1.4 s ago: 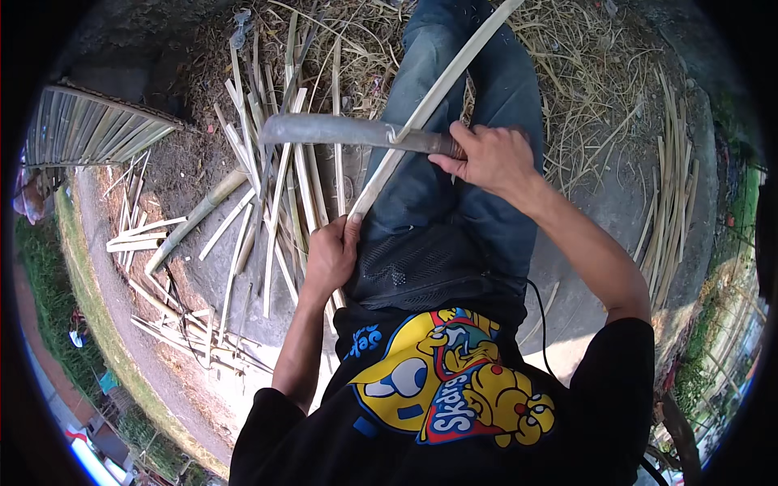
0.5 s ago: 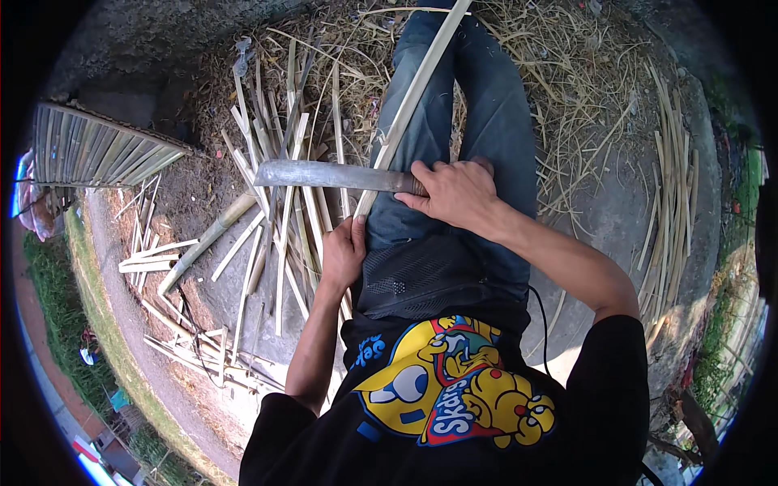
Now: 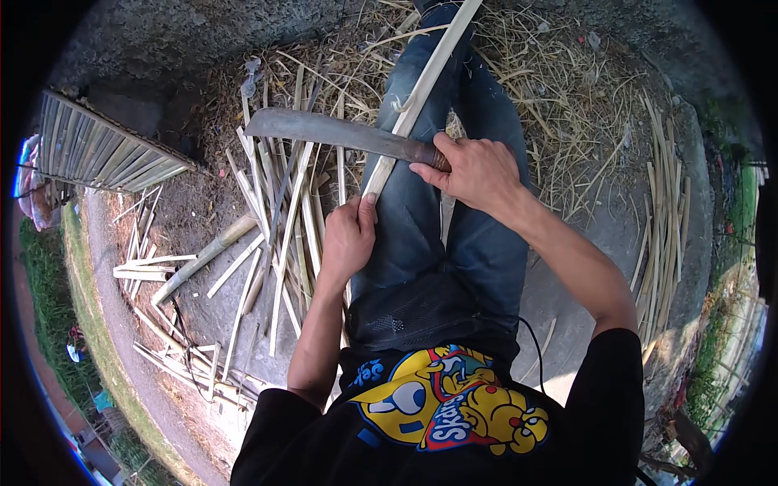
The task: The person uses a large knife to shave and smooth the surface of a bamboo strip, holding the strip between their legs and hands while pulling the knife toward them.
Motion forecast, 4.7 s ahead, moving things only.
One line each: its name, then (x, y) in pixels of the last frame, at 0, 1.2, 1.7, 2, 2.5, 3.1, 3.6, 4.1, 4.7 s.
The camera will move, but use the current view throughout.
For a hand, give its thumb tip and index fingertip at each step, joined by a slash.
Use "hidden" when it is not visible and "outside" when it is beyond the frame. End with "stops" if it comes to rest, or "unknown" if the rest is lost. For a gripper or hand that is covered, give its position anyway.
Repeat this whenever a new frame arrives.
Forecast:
large knife with a brown wooden handle: (371, 139) (515, 22) (428, 79) (418, 105) (394, 129) (493, 63) (482, 76) (403, 147) (402, 142)
long pale bamboo strip: (407, 119) (423, 134) (435, 111) (424, 126) (419, 129) (418, 136) stops
left hand: (370, 191)/(369, 216) (336, 263)/(333, 280) (347, 236)/(339, 253) (340, 251)/(331, 263) (330, 255)/(325, 263) (330, 262)/(319, 272) (323, 260)/(316, 273) (336, 245)/(325, 262) (343, 253)/(333, 273)
right hand: (417, 166)/(447, 150) (529, 46)/(552, 62) (468, 123)/(499, 127) (464, 133)/(496, 124) (441, 167)/(474, 166) (538, 104)/(531, 125) (523, 114)/(521, 136) (454, 176)/(472, 184) (445, 175)/(460, 186)

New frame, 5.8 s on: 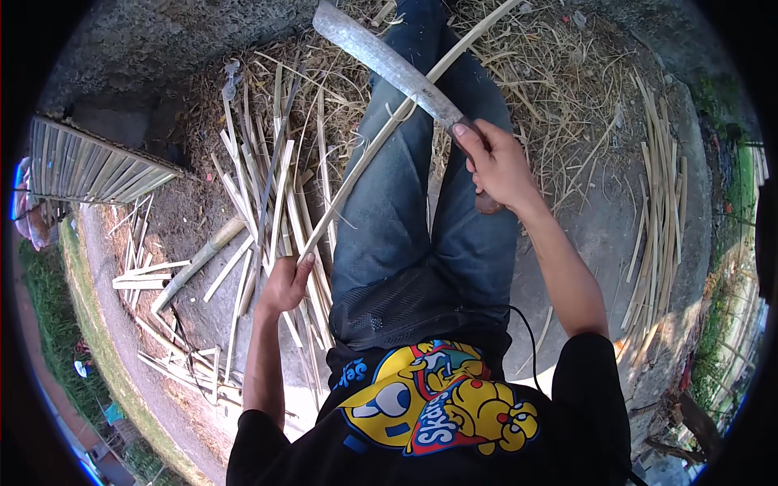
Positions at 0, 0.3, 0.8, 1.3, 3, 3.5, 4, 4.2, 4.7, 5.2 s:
large knife with a brown wooden handle: (422, 92) (507, 26) (454, 47) (436, 63) (345, 160) (510, 44) (424, 88) (445, 82) (437, 86) (348, 204)
long pale bamboo strip: (389, 128) (393, 123) (393, 129) (397, 130) (402, 121) (144, 132) (280, 211) (319, 233) (379, 142) (378, 167)
left hand: (314, 252)/(301, 277) (318, 251)/(302, 279) (330, 239)/(318, 270) (341, 240)/(328, 272) (345, 230)/(333, 267) (194, 141)/(237, 159) (466, 202)/(454, 179) (359, 265)/(358, 233) (326, 232)/(318, 261) (352, 213)/(348, 235)
right hand: (461, 125)/(468, 146) (520, 52)/(510, 73) (476, 79)/(471, 106) (459, 104)/(458, 132) (409, 162)/(426, 177) (458, 124)/(466, 108) (448, 149)/(468, 141) (461, 145)/(483, 140) (458, 160)/(483, 145) (405, 230)/(427, 204)

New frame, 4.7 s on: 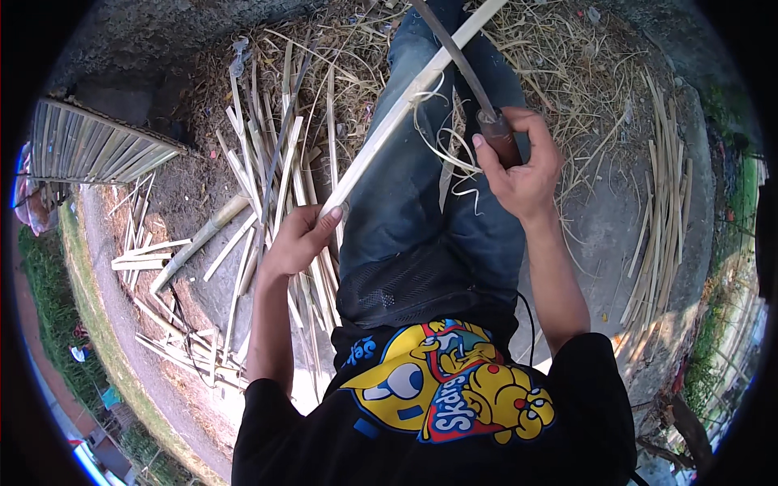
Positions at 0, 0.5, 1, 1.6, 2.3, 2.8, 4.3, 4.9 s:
large knife with a brown wooden handle: (461, 63) (362, 177) (536, 24) (417, 82) (576, 41) (375, 131) (363, 123) (425, 76)
long pale bamboo strip: (395, 117) (394, 141) (389, 152) (399, 138) (387, 160) (395, 137) (386, 145) (398, 142)
left hand: (338, 206)/(327, 236) (366, 187)/(360, 210) (333, 230)/(324, 262) (348, 205)/(343, 237) (324, 254)/(318, 277) (348, 213)/(337, 237) (329, 240)/(316, 249) (326, 237)/(319, 242)
right hand: (478, 137)/(503, 124) (419, 206)/(443, 181) (530, 37)/(547, 60) (454, 125)/(488, 134) (572, 51)/(578, 80) (424, 169)/(457, 158) (412, 169)/(445, 166) (466, 122)/(496, 130)

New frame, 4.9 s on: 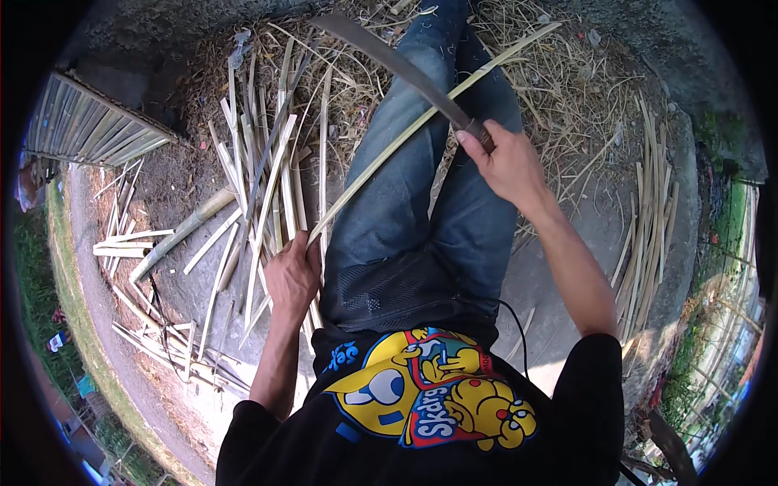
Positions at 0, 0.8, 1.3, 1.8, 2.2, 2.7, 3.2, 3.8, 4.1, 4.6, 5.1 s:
large knife with a brown wooden handle: (425, 85) (512, 44) (408, 110) (369, 153) (367, 130) (640, 68) (613, 65) (522, 79) (529, 58) (525, 51) (516, 48)
long pale bamboo strip: (391, 148) (389, 154) (399, 141) (399, 142) (405, 135) (374, 155) (375, 142) (397, 125) stops
left hand: (312, 238)/(305, 242) (302, 257)/(292, 263) (316, 238)/(305, 246) (317, 235)/(306, 246) (319, 239)/(309, 246) (288, 273)/(283, 283) (288, 258)/(278, 282) (288, 218)/(279, 238) (291, 216)/(278, 237) (298, 215)/(285, 235) (306, 213)/(290, 235)
right hand: (461, 134)/(490, 144) (512, 75)/(528, 96) (464, 139)/(492, 124) (421, 166)/(456, 151) (418, 165)/(452, 154) (637, 94)/(622, 111) (602, 101)/(606, 114) (537, 121)/(522, 140) (545, 94)/(528, 122) (540, 79)/(520, 108) (531, 70)/(517, 101)

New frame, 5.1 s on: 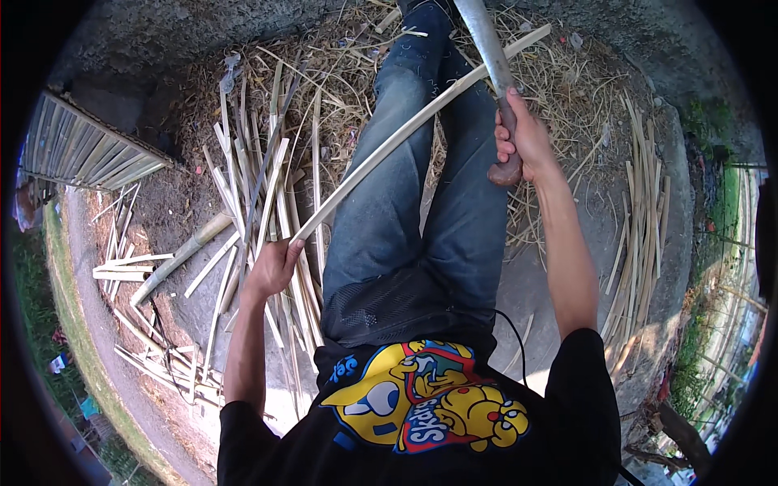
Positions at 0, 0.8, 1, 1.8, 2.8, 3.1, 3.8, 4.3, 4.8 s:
large knife with a brown wooden handle: (496, 63) (490, 68) (435, 114) (408, 123) (462, 23) (476, 15) (534, 93) (537, 69) (335, 231)
long pale bamboo strip: (390, 145) (394, 143) (400, 149) (410, 141) outside outside (312, 145) (375, 144) (382, 165)
left hand: (302, 236)/(289, 257) (313, 224)/(296, 246) (322, 218)/(304, 241) (347, 197)/(328, 213) (320, 17)/(363, 27) (333, 17)/outside (210, 166)/(166, 175) (255, 195)/(237, 201) (343, 228)/(348, 238)
right hand: (512, 84)/(500, 116) (505, 95)/(490, 126) (451, 148)/(445, 181) (429, 153)/(431, 188) (420, 93)/(419, 70) (438, 85)/(450, 86) (548, 173)/(555, 153) (555, 119)/(567, 96) (385, 249)/(402, 229)

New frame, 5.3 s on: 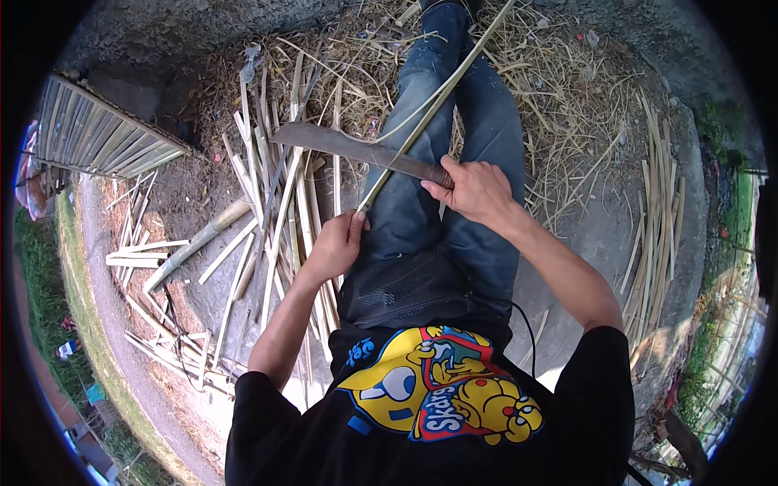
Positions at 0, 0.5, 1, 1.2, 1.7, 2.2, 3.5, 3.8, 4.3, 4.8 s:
large knife with a brown wooden handle: (383, 157) (421, 117) (443, 88) (428, 97) (371, 178) (472, 61) (426, 97) (626, 71) (530, 56) (491, 60)
long pale bamboo strip: (413, 134) (412, 138) (404, 132) (402, 139) (399, 142) (397, 144) (382, 141) (367, 140) (406, 120) (391, 147)
left hand: (362, 211)/(362, 227) (355, 217)/(354, 233) (319, 233)/(307, 247) (316, 247)/(306, 262) (324, 236)/(313, 252) (303, 249)/(294, 267) (282, 243)/(280, 246) (270, 261)/(269, 262) (300, 230)/(291, 245) (287, 259)/(284, 266)
right hand: (426, 181)/(455, 173) (449, 146)/(477, 145) (470, 116)/(496, 114) (456, 130)/(482, 132) (405, 199)/(433, 183) (484, 86)/(487, 111) (472, 111)/(494, 105) (619, 77)/(613, 97) (542, 104)/(547, 122) (518, 96)/(532, 103)

